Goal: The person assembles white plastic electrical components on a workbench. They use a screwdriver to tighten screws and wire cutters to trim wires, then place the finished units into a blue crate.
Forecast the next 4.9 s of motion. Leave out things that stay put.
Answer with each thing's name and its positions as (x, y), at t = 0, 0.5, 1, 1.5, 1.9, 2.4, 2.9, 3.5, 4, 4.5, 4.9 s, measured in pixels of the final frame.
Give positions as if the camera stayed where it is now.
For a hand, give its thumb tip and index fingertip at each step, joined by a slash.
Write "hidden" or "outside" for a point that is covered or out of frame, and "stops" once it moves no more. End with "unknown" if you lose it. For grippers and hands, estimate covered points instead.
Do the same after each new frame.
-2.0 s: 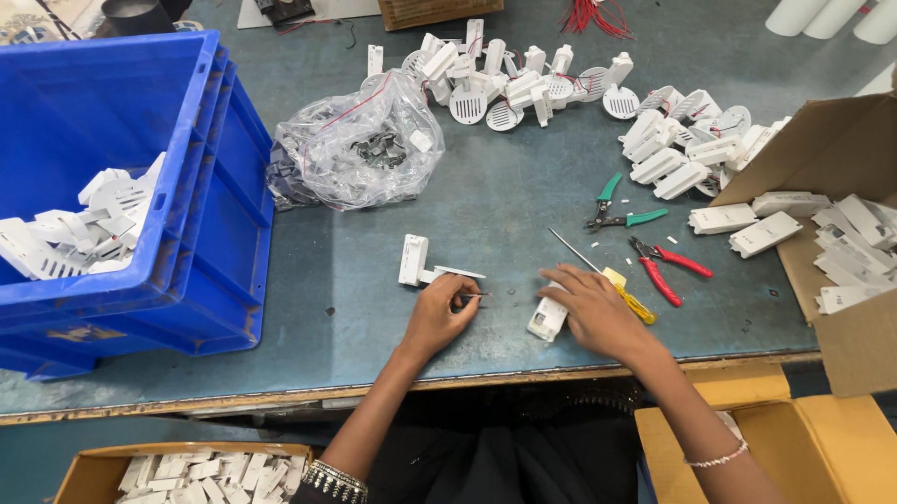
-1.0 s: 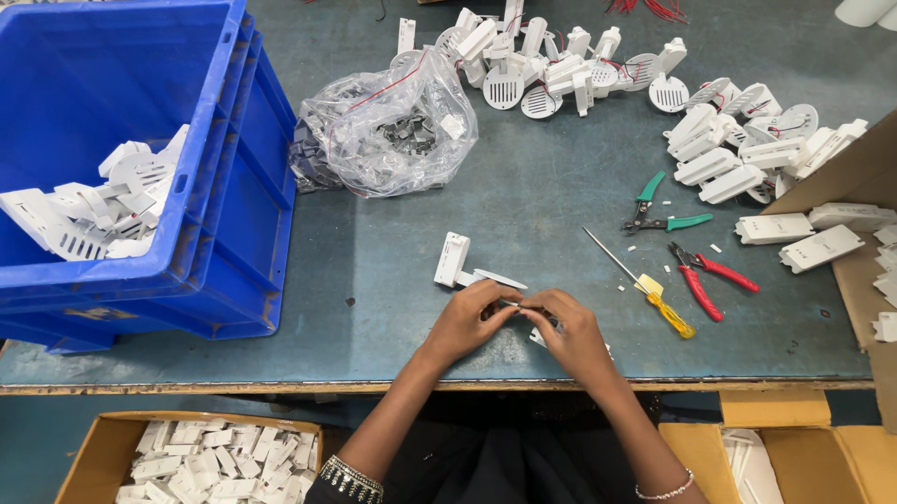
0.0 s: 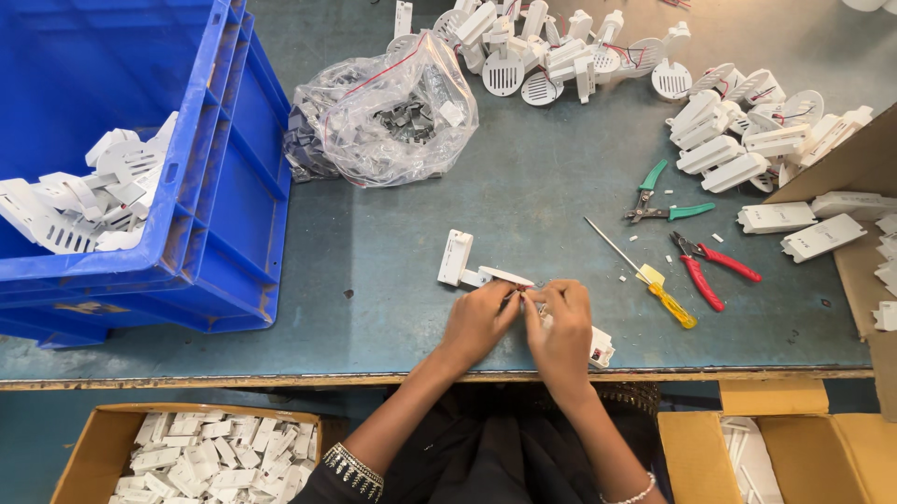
white adapter with round slotted plate: (472, 269) (474, 273) (475, 278) (472, 279) (475, 286) (474, 289) (475, 282) (472, 281) (474, 286) (477, 283) (476, 278)
white rectangular driver box: (582, 340) (582, 340) (582, 340) (554, 330) (564, 328) stops
yellow-handled screwdriver: (650, 284) (650, 284) (650, 284) (650, 284) (643, 272) (822, 274) (696, 316) (638, 300) (630, 302) (632, 302) (658, 304)
left hand: (519, 297)/(520, 287) (518, 302)/(523, 297) (522, 309)/(524, 299) (523, 313)/(519, 309) (526, 322)/(521, 316) (526, 319)/(523, 308) (526, 316)/(524, 312) (521, 315)/(519, 311) (526, 319)/(523, 311) (527, 324)/(531, 318) (524, 316)/(528, 309)
right hand: (526, 301)/(532, 294) (530, 306)/(532, 303) (538, 318)/(544, 314) (542, 346)/(544, 314) (646, 297)/(662, 277) (842, 277)/(833, 273) (792, 286)/(715, 343) (703, 260)/(658, 318) (674, 262)/(647, 324) (674, 264)/(648, 324) (706, 268)/(671, 326)

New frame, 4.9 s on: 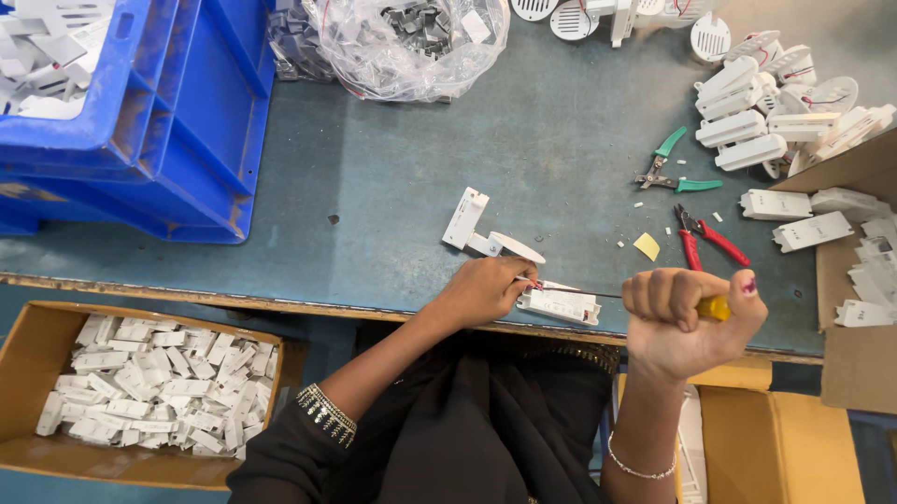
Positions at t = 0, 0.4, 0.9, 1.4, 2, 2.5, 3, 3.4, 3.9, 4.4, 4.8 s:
yellow-handled screwdriver: (684, 304) (674, 297) (664, 289) (652, 273) (653, 273) (655, 272) (656, 273) (656, 271) (654, 273) (652, 276) (671, 275)
right hand: (753, 279)/(691, 327) (742, 270)/(686, 320) (726, 259)/(679, 312) (710, 237)/(671, 296) (704, 238)/(672, 290) (707, 236)/(672, 293) (709, 238)/(672, 295) (711, 236)/(673, 292) (710, 239)/(671, 292) (712, 242)/(669, 292) (737, 245)/(687, 293)

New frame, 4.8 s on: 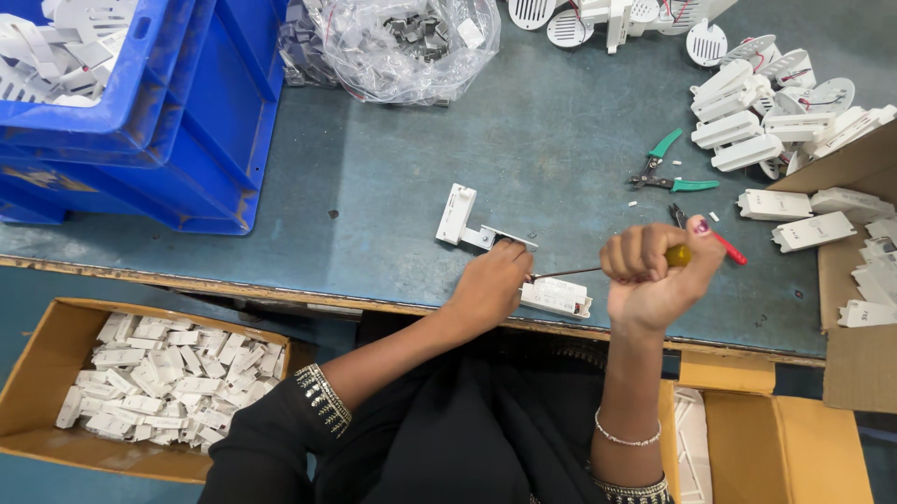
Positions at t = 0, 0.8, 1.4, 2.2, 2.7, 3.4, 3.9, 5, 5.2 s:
white adapter with round slotted plate: (474, 227) (483, 241) (483, 241) (483, 241) (483, 241) (483, 238) (483, 239) (485, 245) (485, 247)
small grey terminal cover: hidden hidden hidden hidden (535, 311) (579, 298) (544, 277) (542, 284) (539, 288)
left hand: (515, 280)/(524, 270) (478, 199)/(484, 193) (443, 113)/(447, 93) (456, 121)/(451, 105) (535, 321)/(535, 302) (508, 294)/(519, 264) (501, 273)/(515, 254) (505, 273)/(512, 260) (523, 290)/(522, 271)
right hand: (707, 228)/(664, 278) (645, 277)/(656, 265) (648, 276)/(653, 268) (650, 274)/(653, 267) (562, 308)/(544, 300) (583, 305)/(583, 287) (540, 294)/(540, 266) (540, 289)/(541, 270) (542, 296)/(538, 276)

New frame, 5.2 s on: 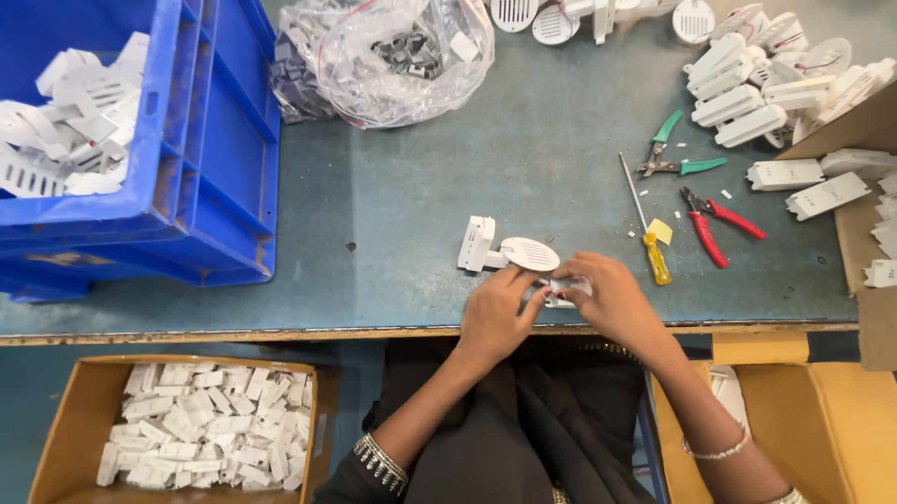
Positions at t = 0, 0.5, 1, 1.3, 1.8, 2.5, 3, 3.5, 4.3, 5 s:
white adapter with round slotted plate: (499, 252) (505, 258) (507, 259) (508, 255) (529, 234) (448, 188) hidden hidden hidden hidden
white rectangular driver box: (570, 291) (584, 297) (590, 296) (586, 291) (609, 289) (518, 126) hidden hidden hidden hidden
left hand: (546, 292)/(542, 272) (567, 310)/(558, 285) (564, 305)/(562, 282) (561, 299)/(558, 280) (580, 302)/(580, 267) (438, 168)/(442, 160) unknown
right hand: (566, 294)/(558, 274) (568, 312)/(574, 283) (577, 313)/(578, 285) (583, 308)/(579, 279) (619, 287)/(622, 273) (625, 282)/(613, 275) (619, 288)/(614, 278) (618, 285)/(613, 276) (649, 215)/(652, 201) (869, 59)/outside

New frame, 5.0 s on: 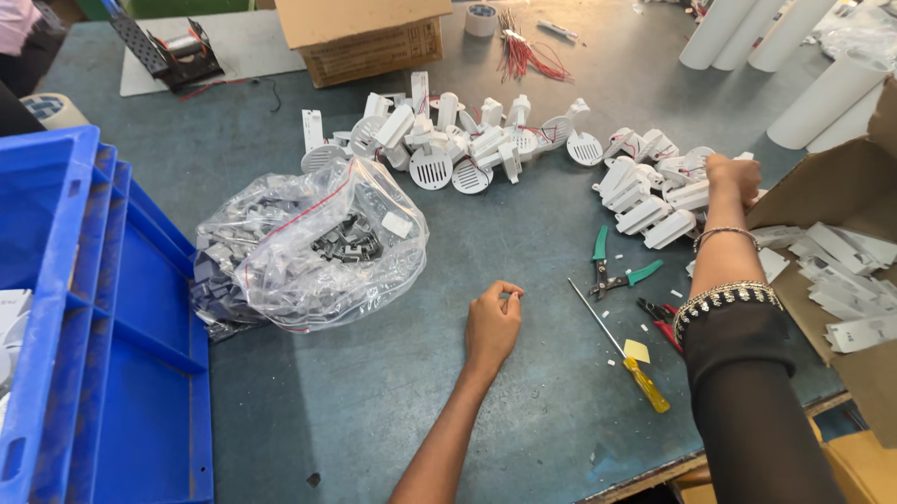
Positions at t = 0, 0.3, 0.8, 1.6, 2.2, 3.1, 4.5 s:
green-handled wire stripper: (614, 273) (614, 273) (608, 278) (577, 315) stops
white adapter with round slotted plate: (670, 228) (670, 228) (648, 252) (535, 284) (535, 275) (534, 273) (511, 304)
white adapter with round slotted plate: (642, 214) (642, 214) (618, 243) (509, 248) (502, 269) stops
bunch of white adapters with slotted plates: (642, 182) (649, 185) (636, 196) (530, 195) (457, 237) stops
white adapter with round slotted plate: hidden hidden (736, 185) (736, 185) (699, 170) (675, 162) (654, 144)
left hand: (513, 296)/(519, 299) (514, 296)/(519, 299) (516, 304)/(520, 303) (528, 297)/(499, 271) (528, 304)/(507, 264) (527, 298)/(504, 263) (537, 320)/(544, 273)
right hand: (711, 162)/(737, 172) (700, 159)/(734, 164) (650, 172)/(693, 163) (506, 184)/(500, 182) (712, 152)/(774, 152) (698, 164)/(706, 163) (627, 276)/(624, 244)

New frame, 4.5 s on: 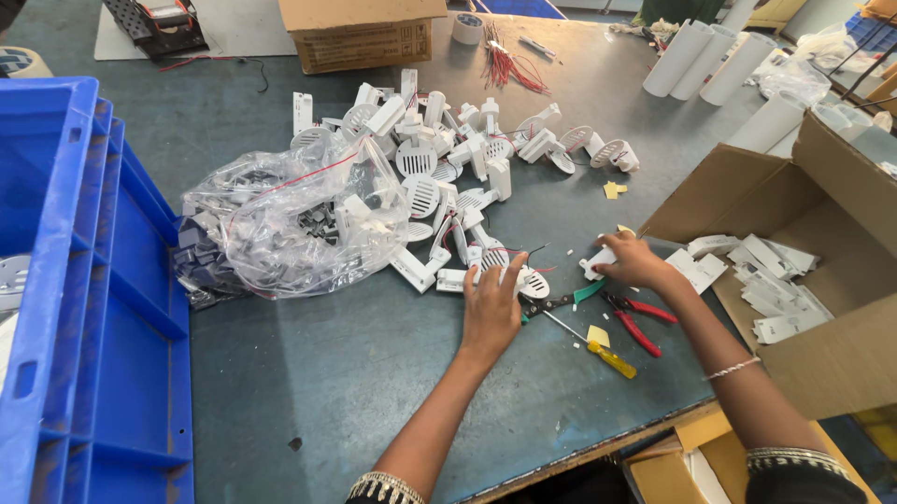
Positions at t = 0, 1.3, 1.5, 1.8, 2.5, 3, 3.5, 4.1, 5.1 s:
red-handled wire cutters: (634, 316) (647, 324) (651, 326) (679, 338) (638, 466) (618, 484) (571, 437) (571, 443) (585, 460)
white adapter with round slotted plate: (488, 283) (416, 466) (444, 443) (423, 457) (419, 437) (423, 443) (425, 456) (425, 471) (425, 472)
white adapter with round slotted plate: (603, 262) (511, 428) stops
left hand: (511, 296)/(520, 252) (403, 476)/(398, 432) (424, 444)/(418, 398) (497, 447)/(479, 405) (476, 432)/(483, 414) (490, 429)/(492, 423) (498, 447)/(500, 435) (493, 444)/(499, 443) (491, 447)/(498, 447)
right hand: (591, 266)/(590, 237) (639, 347)/(667, 305) (640, 353)/(659, 315) (664, 361)/(686, 327) (620, 471)/(586, 430) (573, 490)/(560, 463) (523, 438)/(519, 411) (517, 436)/(521, 417) (529, 449)/(524, 430)

